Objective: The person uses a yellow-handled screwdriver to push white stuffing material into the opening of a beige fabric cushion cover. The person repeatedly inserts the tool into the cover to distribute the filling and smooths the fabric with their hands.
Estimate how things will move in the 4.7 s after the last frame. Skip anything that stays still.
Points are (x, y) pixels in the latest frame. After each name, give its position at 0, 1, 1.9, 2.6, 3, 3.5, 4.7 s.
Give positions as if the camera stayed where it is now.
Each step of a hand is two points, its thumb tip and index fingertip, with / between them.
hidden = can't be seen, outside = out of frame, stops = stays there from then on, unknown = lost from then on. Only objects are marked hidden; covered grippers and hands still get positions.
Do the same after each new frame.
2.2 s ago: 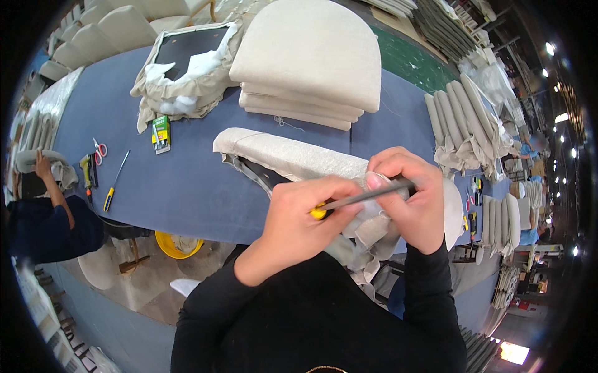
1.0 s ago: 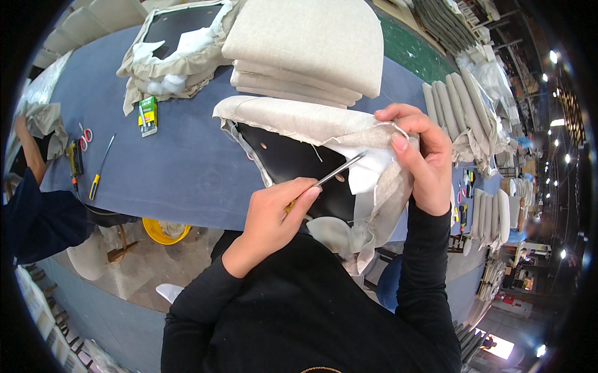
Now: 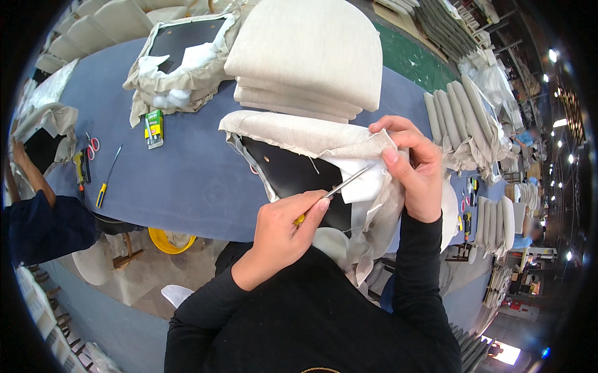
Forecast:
beige fabric-covered seat cushion: (318, 175) (320, 178) (312, 212) (294, 222) stops
yellow-handled screwdriver: (323, 198) (322, 201) (277, 292) (259, 302) (251, 293) (248, 288) (266, 308)
left hand: (324, 202)/(325, 196) (327, 203)/(327, 199) (277, 294)/(285, 279) (267, 306)/(262, 294) (260, 298)/(255, 287) (255, 295)/(254, 280) (274, 311)/(265, 302)
right hand: (381, 156)/(379, 149) (387, 175)/(384, 159) (346, 300)/(352, 253) (327, 309)/(331, 260) (331, 305)/(340, 258) (336, 306)/(353, 269) (336, 304)/(361, 268)

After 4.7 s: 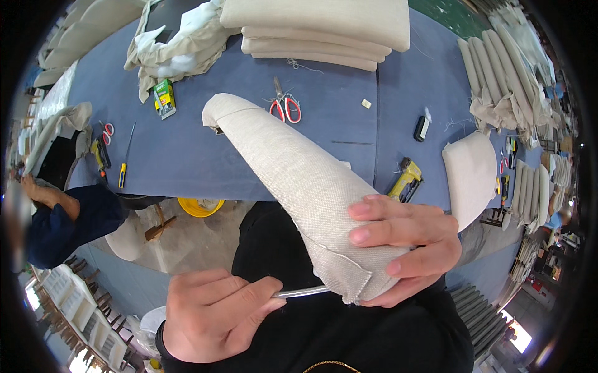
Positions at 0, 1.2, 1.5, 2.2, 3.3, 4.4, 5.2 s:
beige fabric-covered seat cushion: (308, 192) (306, 196) (306, 193) (299, 186) (327, 207) (374, 213) (345, 207)
yellow-handled screwdriver: (271, 296) (260, 285) (266, 286) (213, 243) (247, 284) (269, 128) (269, 128)
left hand: (279, 301)/(271, 289) (265, 289)/(260, 274) (273, 291)/(269, 276) (220, 251)/(229, 248) (126, 268)/(173, 108) (372, 302)/(417, 296) (416, 277)/(446, 245)
right hand: (353, 294)/(385, 262) (355, 292)/(386, 266) (354, 289)/(385, 264) (354, 277)/(364, 269) (365, 287)/(403, 220) (448, 235)/(436, 216) (447, 211)/(425, 192)

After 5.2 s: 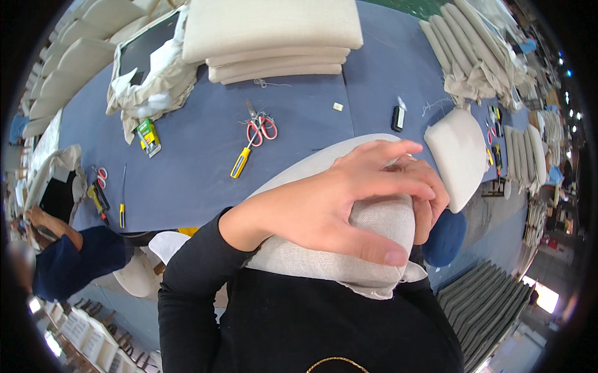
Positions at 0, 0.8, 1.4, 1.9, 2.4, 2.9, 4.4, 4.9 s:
beige fabric-covered seat cushion: (322, 210) (308, 205) (348, 173) (322, 211) (312, 229) (312, 229) (344, 208) (343, 217)
yellow-handled screwdriver: (249, 149) (249, 149) (249, 149) (249, 149) (247, 148) (218, 153) (317, 105) (284, 122)
small wad of white stuffing: hidden hidden hidden (491, 161) (382, 155) (366, 155) (327, 134) (295, 147)
left hand: (391, 265)/(417, 228) (356, 267)/(372, 167) (267, 195)/(262, 156) (287, 234)/(291, 178) (252, 171)/(247, 152) (220, 168)/(221, 162) (320, 135)/(309, 125) (295, 149)/(288, 139)
right hand: (417, 193)/(395, 179) (403, 174)/(380, 158) (463, 147)/(458, 133) (505, 174)/(494, 139) (392, 131)/(374, 167) (375, 157)/(368, 120) outside (310, 345)/(233, 349)

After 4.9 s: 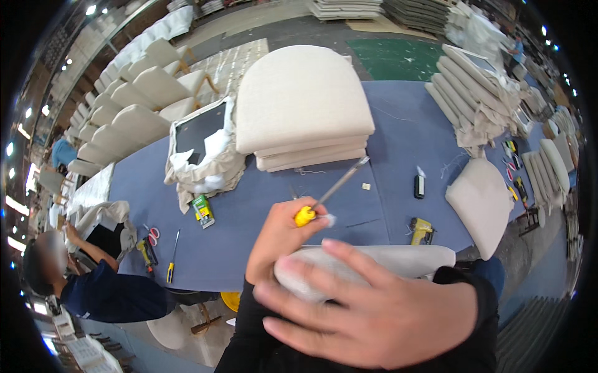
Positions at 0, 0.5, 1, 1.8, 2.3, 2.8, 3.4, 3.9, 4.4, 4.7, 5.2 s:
beige fabric-covered seat cushion: (364, 269) (328, 272) (304, 239) (325, 219) (326, 232) (296, 244) (285, 252) (284, 242) (284, 240) (284, 240) (288, 236)
yellow-handled screwdriver: (320, 202) (266, 194) (274, 178) (298, 150) (300, 183) (220, 217) (279, 212) (289, 248) stops
small wad of white stuffing: (328, 220) (274, 206) (286, 191) (306, 167) (312, 193) (245, 210) (286, 200) (317, 192) (317, 189) (319, 186) (323, 181)
left hand: (328, 222)/(323, 215) (270, 207)/(261, 203) (285, 191)/(277, 188) (306, 164)/(296, 163) (309, 195)/(301, 190) (240, 212)/(239, 213) (296, 215)/(273, 215) (298, 256)/(294, 239) (297, 255)/(295, 240) (295, 253)/(294, 240) (296, 256)/(298, 249)
right hand: (330, 347)/(276, 322) (364, 285)/(340, 251) (335, 252)/(314, 232) (462, 268)/(437, 253) (364, 241)/(354, 218) (319, 202)/(333, 200) (288, 209)/(290, 197) (292, 184)/(300, 180) (294, 186)/(295, 179) (309, 200)/(306, 195) (301, 168)/(301, 169)

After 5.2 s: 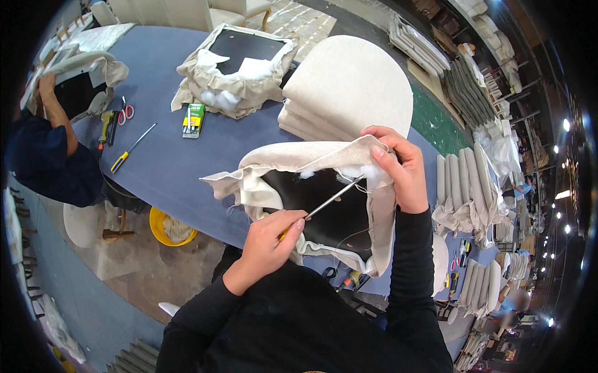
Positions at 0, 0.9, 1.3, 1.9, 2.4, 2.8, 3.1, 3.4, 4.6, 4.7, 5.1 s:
beige fabric-covered seat cushion: (313, 200) (314, 212) (292, 254) (273, 270) (265, 274) (269, 275) (273, 277) (273, 279) (269, 273) (277, 263) (290, 233)
yellow-handled screwdriver: (311, 214) (294, 231) (277, 270) (261, 287) (257, 298) (250, 302) (242, 297) (254, 309) (245, 303) (231, 299) (199, 241)
left hand: (303, 223)/(304, 217) (291, 234)/(290, 230) (278, 273)/(280, 267) (268, 289)/(269, 283) (266, 301)/(267, 297) (256, 304)/(258, 300) (249, 299)/(248, 296) (262, 311)/(264, 306) (251, 308)/(250, 305) (221, 301)/(221, 297) (205, 266)/(204, 243)
right hand: (376, 152)/(369, 153) (381, 236)/(362, 168) (357, 285)/(347, 230) (349, 302)/(334, 253) (345, 310)/(327, 261) (349, 308)/(330, 259) (346, 312)/(325, 265) (345, 318)/(321, 273) (351, 304)/(329, 246) (360, 291)/(349, 227) (359, 258)/(383, 206)

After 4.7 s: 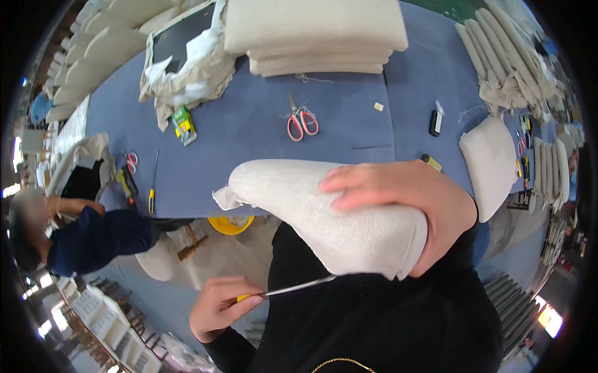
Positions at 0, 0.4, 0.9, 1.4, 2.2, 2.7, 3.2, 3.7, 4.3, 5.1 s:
beige fabric-covered seat cushion: (327, 214) (326, 180) (329, 219) (336, 201) stops
yellow-handled screwdriver: (269, 294) (203, 269) (451, 161) (427, 154) (180, 87) (185, 94) (234, 55) (328, 96) (372, 111) (305, 141)
small wad of white stuffing: hidden hidden hidden hidden (187, 98) (189, 99) (229, 56) (296, 100) (338, 111) (269, 157)
left hand: (260, 300)/(260, 296) (216, 290)/(214, 263) (421, 181)/(449, 154) (313, 77)/(315, 70) (190, 99)/(186, 101) (192, 99)/(192, 100) (200, 102)/(190, 88) (277, 169)/(274, 140) (224, 207)/(223, 209) (264, 167)/(265, 179)
right hand: (389, 268)/(334, 202) (370, 234)/(380, 144) (388, 195)/(418, 112) (399, 166)/(402, 170) (181, 102)/(187, 95) (178, 95)/(181, 92) (213, 74)/(228, 71) (284, 85)/(275, 92) (344, 81)/(332, 119) (264, 152)/(274, 167)

